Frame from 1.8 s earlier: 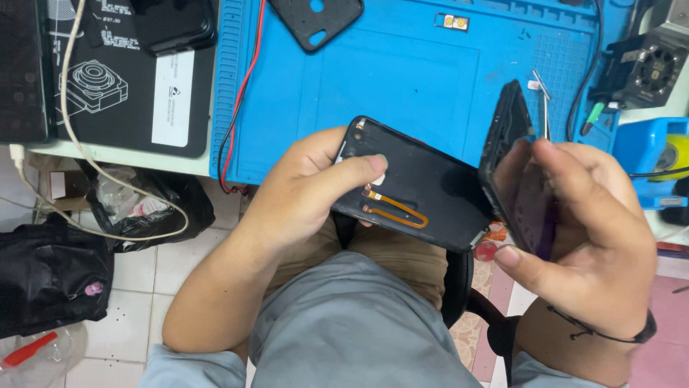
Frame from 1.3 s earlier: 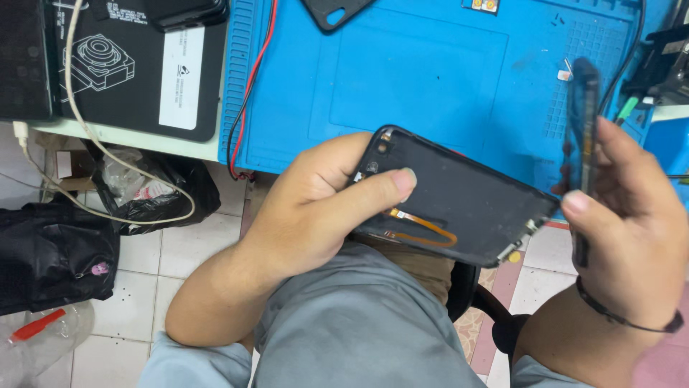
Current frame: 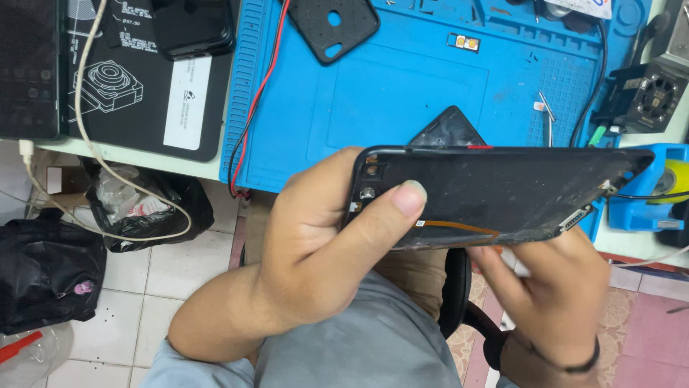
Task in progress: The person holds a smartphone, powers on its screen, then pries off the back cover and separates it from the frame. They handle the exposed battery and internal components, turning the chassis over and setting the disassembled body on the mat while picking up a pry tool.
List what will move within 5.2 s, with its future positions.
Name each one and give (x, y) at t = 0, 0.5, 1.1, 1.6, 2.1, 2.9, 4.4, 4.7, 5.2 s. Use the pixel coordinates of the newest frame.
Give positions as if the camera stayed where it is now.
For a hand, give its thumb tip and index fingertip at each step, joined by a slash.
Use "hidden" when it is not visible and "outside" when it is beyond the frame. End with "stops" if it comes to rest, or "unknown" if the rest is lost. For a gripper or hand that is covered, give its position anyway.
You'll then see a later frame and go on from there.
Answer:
black phone back cover with orange flex cable: (490, 197) (531, 243) (513, 228) (518, 234) (526, 234) (529, 234) (529, 212) (532, 212) (544, 219)
left hand: (406, 198)/(426, 187) (461, 268)/(472, 230) (471, 251)/(476, 220) (477, 256)/(479, 226) (480, 259)/(479, 228) (477, 263)/(478, 230) (458, 215)/(464, 211) (465, 208)/(468, 208) (479, 219)/(487, 215)
right hand: (478, 248)/(492, 222) (450, 295)/(475, 289) (449, 298)/(479, 284) (454, 303)/(480, 287) (466, 311)/(485, 287) (460, 292)/(485, 281) (532, 306)/(579, 319) (485, 289)/(514, 293) (468, 284)/(504, 289)

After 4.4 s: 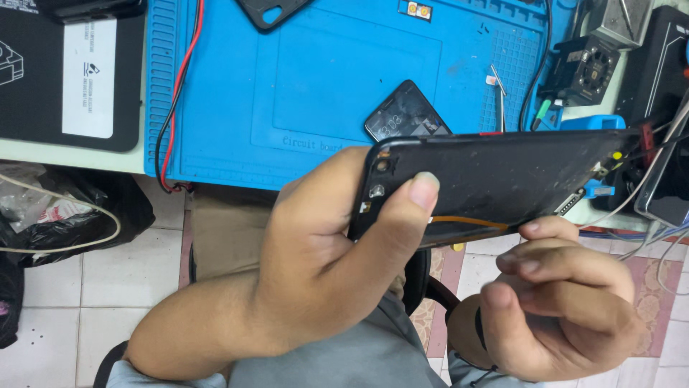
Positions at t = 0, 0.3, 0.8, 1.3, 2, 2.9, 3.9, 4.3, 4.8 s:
black phone back cover with orange flex cable: (490, 185) (492, 185) (505, 192) (507, 197) (519, 207) (526, 236) (499, 183) (502, 187) (504, 193)
left hand: (421, 194)/(426, 189) (428, 186)/(431, 186) (444, 197)/(450, 192) (445, 192)/(453, 192) (450, 212)/(460, 198) (467, 265)/(492, 226) (438, 179)/(457, 174) (424, 179)/(444, 181) (423, 183)/(438, 192)
right hand: (492, 279)/(535, 287) (447, 266)/(476, 269) (431, 263)/(467, 266) (440, 254)/(470, 269) (434, 253)/(470, 274) (421, 283)/(451, 276) (411, 259)/(478, 250) (427, 253)/(494, 259) (441, 259)/(504, 281)

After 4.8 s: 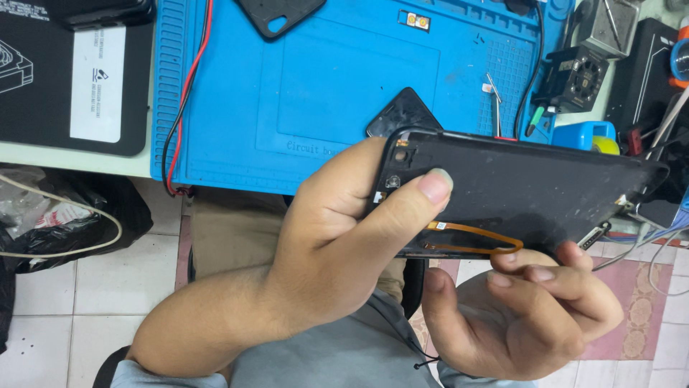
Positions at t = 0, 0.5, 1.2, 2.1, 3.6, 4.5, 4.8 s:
black phone back cover with orange flex cable: (508, 196) (513, 196) (511, 196) (510, 199) (521, 218) (512, 250) (514, 255)
left hand: (432, 186)/(446, 195) (438, 189)/(448, 197) (430, 186)/(437, 197) (431, 188)/(434, 199) (435, 225)/(443, 219) (455, 283)/(488, 244) (449, 288)/(483, 248)
right hand: (445, 262)/(508, 283) (448, 265)/(506, 289) (444, 267)/(499, 290) (442, 270)/(498, 296) (423, 285)/(461, 305) (414, 291)/(446, 295) (410, 289)/(447, 292)

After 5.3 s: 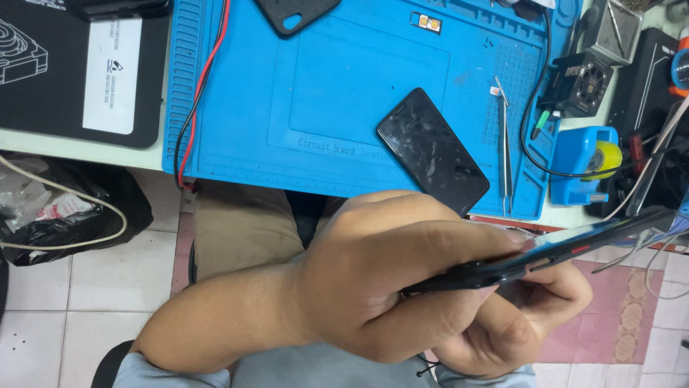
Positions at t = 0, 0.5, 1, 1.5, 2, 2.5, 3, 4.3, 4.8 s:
opened smartphone body with screen and battery: (433, 151) (433, 151) (433, 151) (433, 151) (434, 163) (494, 161) (442, 152) (405, 135) (356, 164)
black phone back cover with orange flex cable: (527, 257) (509, 231) (392, 213) (366, 123) (363, 140) (375, 133) (367, 145) (441, 97) (439, 118)
left hand: (463, 287)/(497, 244) (449, 260)/(470, 217) (340, 177)/(362, 157) (362, 163)/(373, 137) (349, 186)/(359, 127) (345, 148)/(365, 110) (353, 164)/(368, 124) (429, 169)/(380, 108) (359, 128)/(379, 116)
right hand: (416, 293)/(459, 276) (427, 278)/(464, 283) (434, 230)/(444, 194) (429, 193)/(439, 153) (422, 182)/(455, 150) (478, 218)/(506, 125) (415, 209)/(477, 112) (407, 183)/(414, 158) (431, 176)/(448, 138)

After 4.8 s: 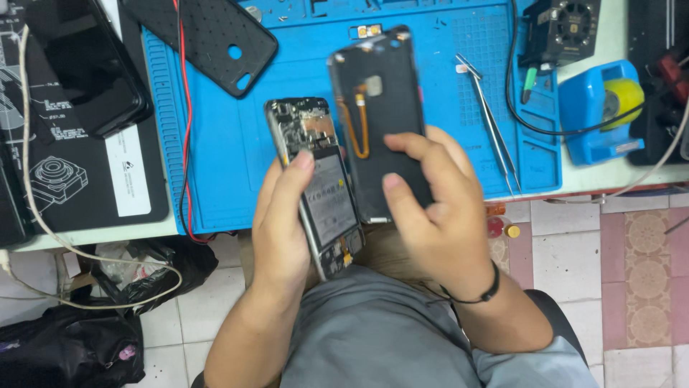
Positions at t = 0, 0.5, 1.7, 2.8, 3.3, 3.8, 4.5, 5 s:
opened smartphone body with screen and battery: (317, 189) (302, 213) (290, 231) (301, 215) (284, 225) (276, 236) (270, 235) (256, 219)
black phone back cover with orange flex cable: (379, 125) (405, 169) (402, 210) (335, 207) (379, 193) (387, 219) (342, 229) (306, 222)
left hand: (300, 159)/(329, 138) (291, 219)/(314, 163) (268, 242)/(288, 178) (301, 223)/(294, 164) (264, 232)/(278, 171) (246, 249)/(261, 185) (237, 247)/(250, 188) (261, 234)/(276, 180)
right hand: (389, 182)/(393, 142) (417, 226)/(471, 145) (425, 267)/(465, 189) (355, 285)/(356, 226) (412, 259)/(431, 184) (425, 271)/(452, 203) (384, 294)/(390, 244) (323, 300)/(314, 260)

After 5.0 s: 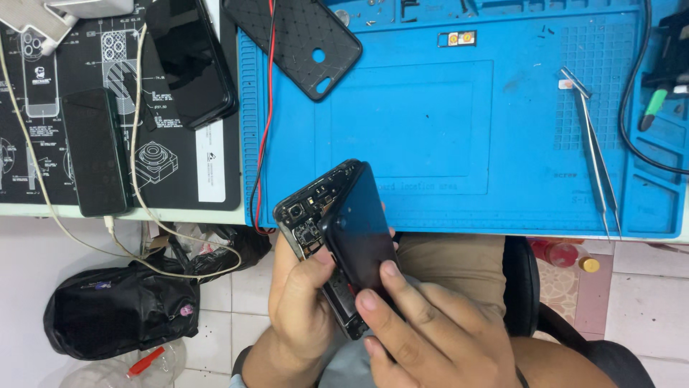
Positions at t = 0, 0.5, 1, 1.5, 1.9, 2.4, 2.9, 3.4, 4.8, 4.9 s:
opened smartphone body with screen and battery: (318, 239) (316, 247) (327, 247) (352, 238) (348, 240) (334, 262) (333, 273) (333, 280) stops
black phone back cover with orange flex cable: (366, 248) (358, 250) (366, 242) (410, 230) (423, 226) (422, 269) (408, 282) (402, 290) (396, 286) (396, 286)
left hand: (321, 255)/(341, 199) (321, 253)/(353, 209) (320, 240)/(358, 205) (370, 231)/(364, 201) (361, 233)/(352, 198) (348, 269)/(336, 219) (343, 282)/(332, 232) (341, 286)/(331, 236) stops
right hand: (374, 331)/(371, 293) (369, 328)/(377, 262) (377, 325)/(389, 254) (431, 306)/(437, 241) (452, 287)/(458, 235) (456, 323)/(462, 274) (450, 350)/(445, 288) (451, 367)/(443, 307) (468, 374)/(441, 311) (468, 372)/(441, 309)

